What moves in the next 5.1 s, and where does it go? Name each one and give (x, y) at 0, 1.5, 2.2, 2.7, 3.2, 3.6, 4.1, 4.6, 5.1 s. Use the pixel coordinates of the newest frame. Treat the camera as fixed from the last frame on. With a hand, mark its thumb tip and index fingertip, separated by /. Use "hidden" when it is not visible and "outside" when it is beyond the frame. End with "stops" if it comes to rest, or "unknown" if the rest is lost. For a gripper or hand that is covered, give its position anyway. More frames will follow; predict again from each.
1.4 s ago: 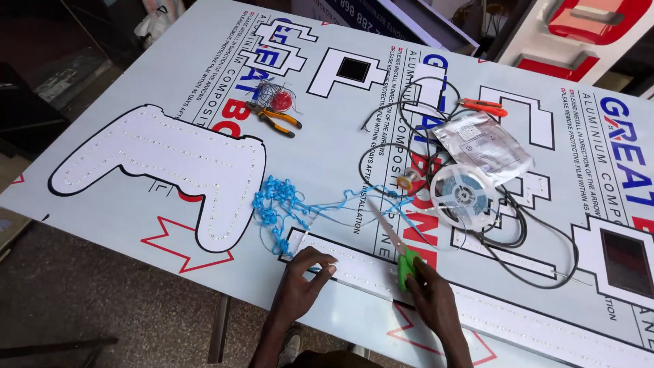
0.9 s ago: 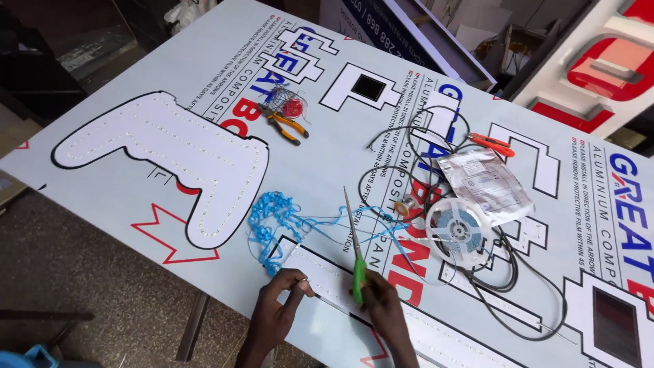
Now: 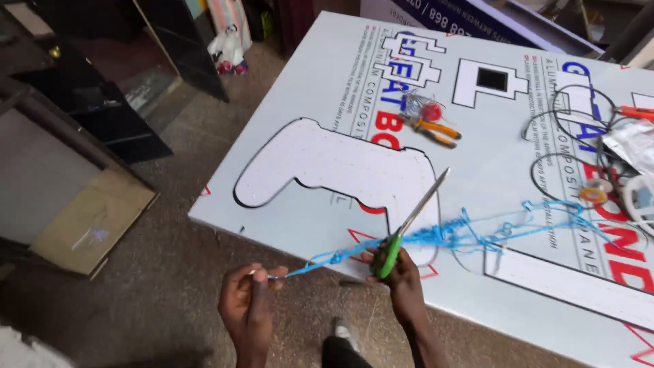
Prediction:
green-handled scissors: (400, 235) (265, 128) (354, 113) (358, 86) (350, 85) stops
tangled blue backing tape: (434, 235) (306, 122) (339, 83) (360, 49) (365, 60) (361, 148) (363, 156) stops
white LED strip: (271, 277) (234, 87) (302, 39) (332, 36) (341, 22) (354, 5) (346, 3) (388, 8) (399, 19)
left hand: (261, 275)/(259, 270) (238, 76)/(242, 79) (318, 31)/(321, 35) (337, 19)/(337, 21) (359, 10)/(360, 10) outside outside (397, 7)/(399, 7) (410, 14)/(412, 17)
right hand: (378, 260)/(378, 249) (229, 113)/(238, 117) (347, 103)/(353, 100) (347, 53)/(355, 52) (339, 34)/(342, 34) (314, 114)/(321, 116) (347, 8)/(355, 8) (383, 5)/(379, 8) (389, 17)/(396, 25)

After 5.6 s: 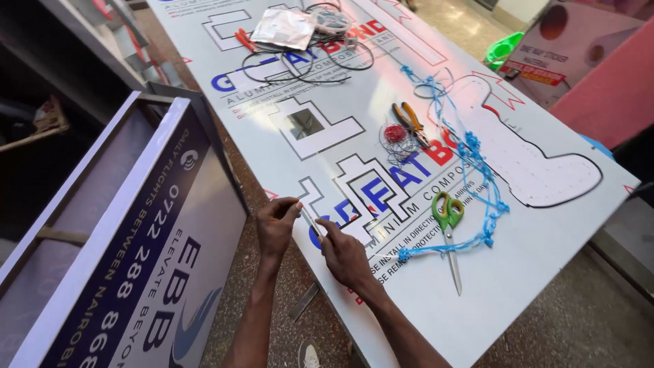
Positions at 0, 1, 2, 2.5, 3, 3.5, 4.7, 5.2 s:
white LED strip: (313, 223) (314, 189) (315, 192) (316, 192) (318, 190) (314, 195) (304, 198) (305, 195)
left hand: (302, 203)/(300, 198) (304, 179)/(305, 178) (307, 184)/(305, 181) (311, 188)/(306, 185) (308, 194)/(310, 192) stops
right hand: (323, 237)/(318, 223) (326, 203)/(318, 195) (325, 204)/(317, 196) (323, 204)/(318, 195) (323, 197)/(322, 196) (312, 193)/(313, 192) (294, 199)/(303, 198) (294, 198)/(302, 195)

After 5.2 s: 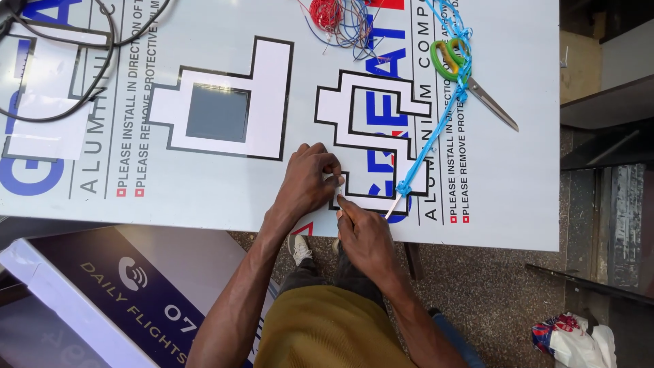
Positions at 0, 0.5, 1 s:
white LED strip: (340, 194) (345, 205) (341, 208)
right hand: (345, 213)/(338, 197) (350, 221)/(348, 207) (345, 224)/(338, 213)

